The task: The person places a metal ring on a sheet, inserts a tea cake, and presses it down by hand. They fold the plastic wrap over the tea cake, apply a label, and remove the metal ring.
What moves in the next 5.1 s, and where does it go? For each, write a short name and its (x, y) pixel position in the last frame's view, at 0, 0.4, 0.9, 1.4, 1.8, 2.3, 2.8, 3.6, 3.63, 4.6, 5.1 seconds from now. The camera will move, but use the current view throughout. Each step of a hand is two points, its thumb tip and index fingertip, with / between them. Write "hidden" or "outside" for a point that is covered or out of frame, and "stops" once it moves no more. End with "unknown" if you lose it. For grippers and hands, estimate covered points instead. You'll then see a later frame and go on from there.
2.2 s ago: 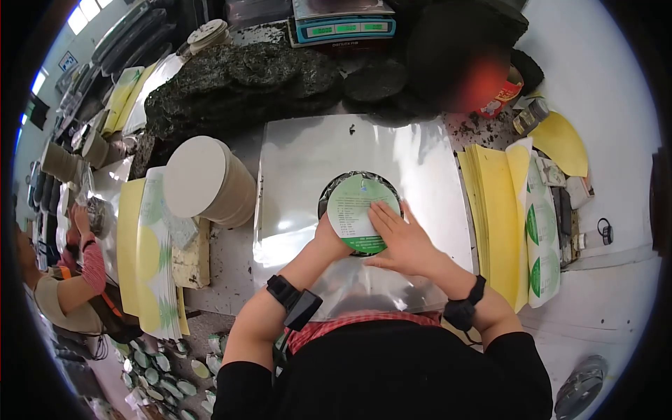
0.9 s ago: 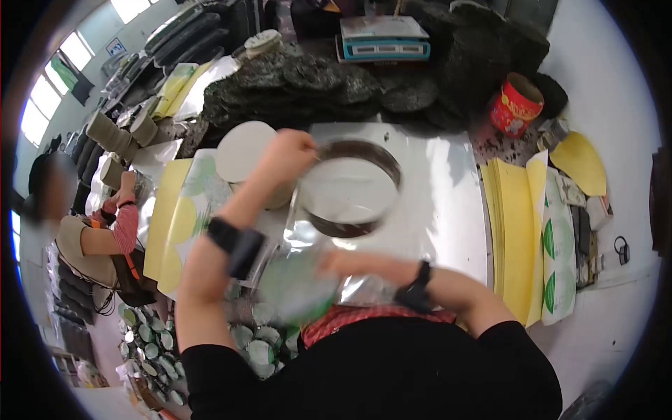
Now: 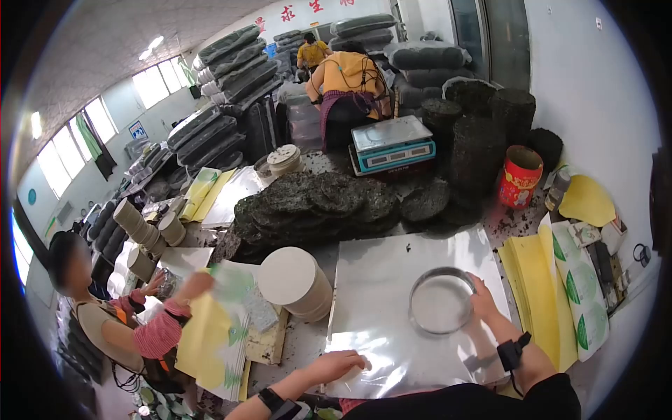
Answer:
metal ring: (442, 300) (442, 302) (441, 302) (443, 304) (384, 373) (424, 301) stops
clear plastic wrap sheet: (410, 313) (416, 316) (414, 315) (416, 313) (428, 319) (422, 316) stops
round cardboard disc: (287, 275) (287, 275) (287, 275) (287, 275) (287, 275) (287, 275) (287, 275) (420, 288) (422, 291) hidden hidden
dark round tea cake: (425, 199) (425, 199) (425, 199) (425, 199) (425, 199) (425, 199) (425, 199) (468, 224) (472, 230) (424, 303) (426, 305)
left hand: (356, 375)/(359, 372) (362, 386)/(360, 379) (370, 372)/(371, 367) (359, 387)/(362, 383) (385, 312)/(381, 316) (388, 353)/(401, 336) (300, 295)/(277, 268) (420, 313)/(435, 295) (426, 318)/(439, 300) (407, 301)/(402, 276) (419, 325)/(427, 284)
right hand: (468, 301)/(464, 277) (468, 303)/(465, 282) (468, 303)/(466, 281) (472, 304)/(470, 280) (420, 360)/(405, 336) (443, 377)/(430, 362) (453, 275)/(446, 264) (496, 240)/(497, 232) (499, 245)/(500, 237) (443, 295)/(445, 281) (429, 321)/(424, 289)

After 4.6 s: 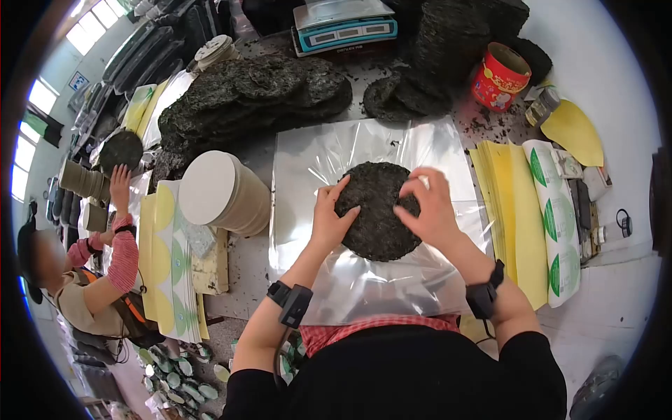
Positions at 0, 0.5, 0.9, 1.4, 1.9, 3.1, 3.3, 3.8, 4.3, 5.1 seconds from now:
clear plastic wrap sheet: (376, 220) (376, 220) (376, 220) (370, 219) (372, 229) (386, 212) (390, 212) (389, 214) (379, 200) (376, 216)
left hand: (357, 209)/(348, 176) (374, 239)/(382, 186) (374, 240)/(383, 187) (330, 177)/(327, 166) (325, 280)/(322, 260) (399, 249)/(397, 206) (398, 250)/(409, 210) (398, 249)/(404, 230) (367, 209)/(349, 171) (379, 225)/(384, 195)
right hand: (403, 206)/(405, 188) (386, 234)/(379, 192) (383, 244)/(381, 198) (381, 243)/(356, 200) (379, 250)/(362, 203) (392, 180)/(402, 160) (434, 228)/(429, 195) (426, 264)/(422, 236) (378, 234)/(376, 221) (386, 231)/(383, 202)

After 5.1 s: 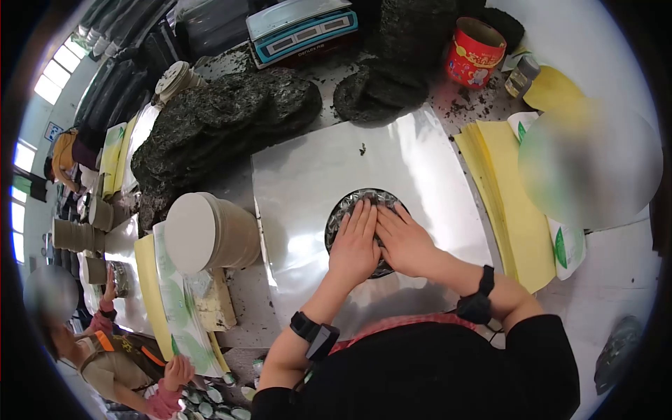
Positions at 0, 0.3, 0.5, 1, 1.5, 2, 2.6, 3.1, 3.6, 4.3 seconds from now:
metal ring: (368, 233) (368, 233) (368, 233) (368, 233) (368, 233) (368, 233) (379, 261) (363, 238) (375, 243) (412, 226)
dark round tea cake: (368, 233) (368, 233) (368, 233) (368, 233) (368, 233) (368, 233) (375, 248) hidden hidden hidden
round green label: (565, 244) (565, 244) (565, 244) (570, 241) (560, 209) (373, 234) (375, 246) hidden hidden hidden
left hand: (372, 239)/(372, 207) (376, 248)/(374, 216) (373, 253)/(374, 219) (380, 249)/(381, 215) (386, 244)/(373, 210) (357, 242)/(338, 211) (336, 229)/(331, 222) (313, 231)/(310, 228) (316, 335)/(315, 324) (316, 329)/(314, 323)
right hand: (380, 243)/(372, 214) (425, 264)/(418, 254) (546, 257)/(558, 247) (561, 253)/(566, 252) (553, 236)/(549, 200) (357, 259)/(351, 223) (363, 266)/(355, 246) (333, 375)/(328, 376) (409, 232)/(390, 204) (445, 234)/(430, 189)

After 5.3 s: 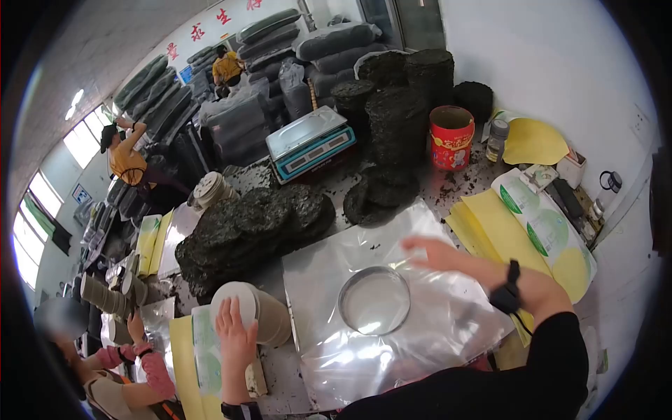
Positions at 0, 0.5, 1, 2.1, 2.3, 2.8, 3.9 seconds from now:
round cardboard disc: (233, 309) (232, 309) (349, 291) hidden hidden hidden hidden
dark round tea cake: (391, 187) (387, 187) (453, 198) (371, 305) (369, 302) (376, 303) (376, 304)
left hand: (256, 326)/(243, 302) (255, 316)/(244, 305) (343, 323)/(347, 301) (357, 309)/(341, 287) (371, 320)/(361, 286) (379, 328)/(375, 283) (309, 317)/(303, 309)
right hand: (411, 267)/(407, 249) (402, 181)/(410, 168) (482, 193)/(486, 183) (399, 294)/(390, 270) (389, 313)/(374, 290) (387, 319)/(377, 291) (382, 331)/(355, 306)

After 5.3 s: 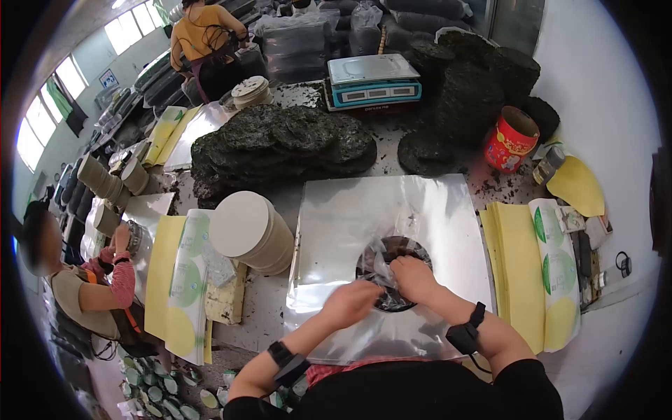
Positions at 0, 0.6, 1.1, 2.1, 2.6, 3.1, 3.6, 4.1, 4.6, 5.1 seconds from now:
metal ring: (394, 273) (394, 273) (394, 273) (394, 273) (394, 273) (394, 273) (394, 273) (394, 273) (385, 269) (307, 256)
round green label: (559, 273) (559, 273) (559, 273) (559, 273) (560, 269) (561, 270) (456, 272) (385, 271) stops
left hand: (371, 292)/(377, 279) (388, 271)/(389, 265) (392, 272)/(395, 250) (394, 281)/(397, 251) (393, 280)/(396, 251) (395, 282)/(398, 252) (399, 278)/(393, 249) (379, 275)/(380, 245) (367, 244)/(368, 239) (281, 238)/(273, 238)
right hand: (396, 280)/(394, 270) (391, 279)/(399, 245) (398, 279)/(396, 259) (544, 283)/(549, 278) (547, 285)/(551, 281) (553, 281)/(556, 281) (463, 288)/(475, 251) (365, 285)/(363, 256) (361, 290)/(360, 261) (402, 258)/(399, 246)

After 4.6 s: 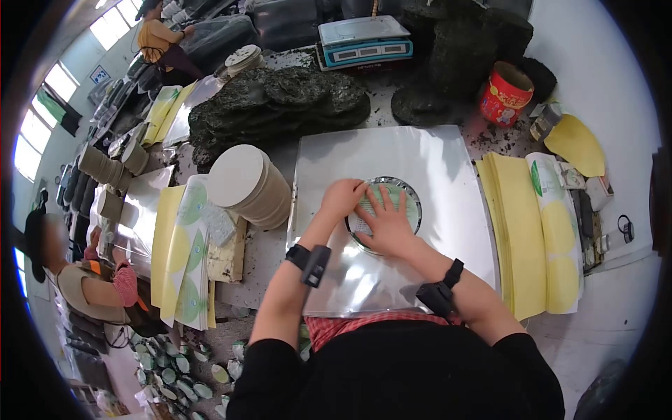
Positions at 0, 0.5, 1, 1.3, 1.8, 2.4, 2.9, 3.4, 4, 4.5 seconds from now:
metal ring: (382, 215) (300, 197) (396, 222) (401, 225) (408, 211) (400, 205) (391, 202) (391, 202) (391, 202) hidden
clear plastic wrap sheet: (388, 220) (388, 220) (388, 220) (386, 205) (387, 217) (391, 223) (388, 217) stops
round cardboard disc: (234, 175) (234, 175) (234, 175) (234, 175) (234, 175) (234, 175) (234, 175) (236, 167) (390, 199) hidden
dark round tea cake: (422, 103) (422, 103) (422, 103) (422, 103) (422, 103) (422, 103) (422, 103) (417, 101) (464, 156) (397, 193)
left hand: (361, 188)/(362, 184) (273, 177)/(266, 179) (317, 257)/(315, 254) (321, 299)/(320, 294) (321, 302)/(319, 294) (324, 262)/(318, 260) (274, 215)/(272, 181) (239, 189)/(240, 166) (409, 222)/(415, 190) (371, 183)/(367, 168)
right hand: (358, 234)/(356, 205) (398, 203)/(395, 192) (404, 218)/(409, 185) (429, 220)/(425, 196) (440, 215)/(439, 186) (417, 238)/(427, 212) (419, 288)/(406, 270) (429, 121)/(431, 101) (499, 180)/(491, 163) (418, 233)/(400, 212)

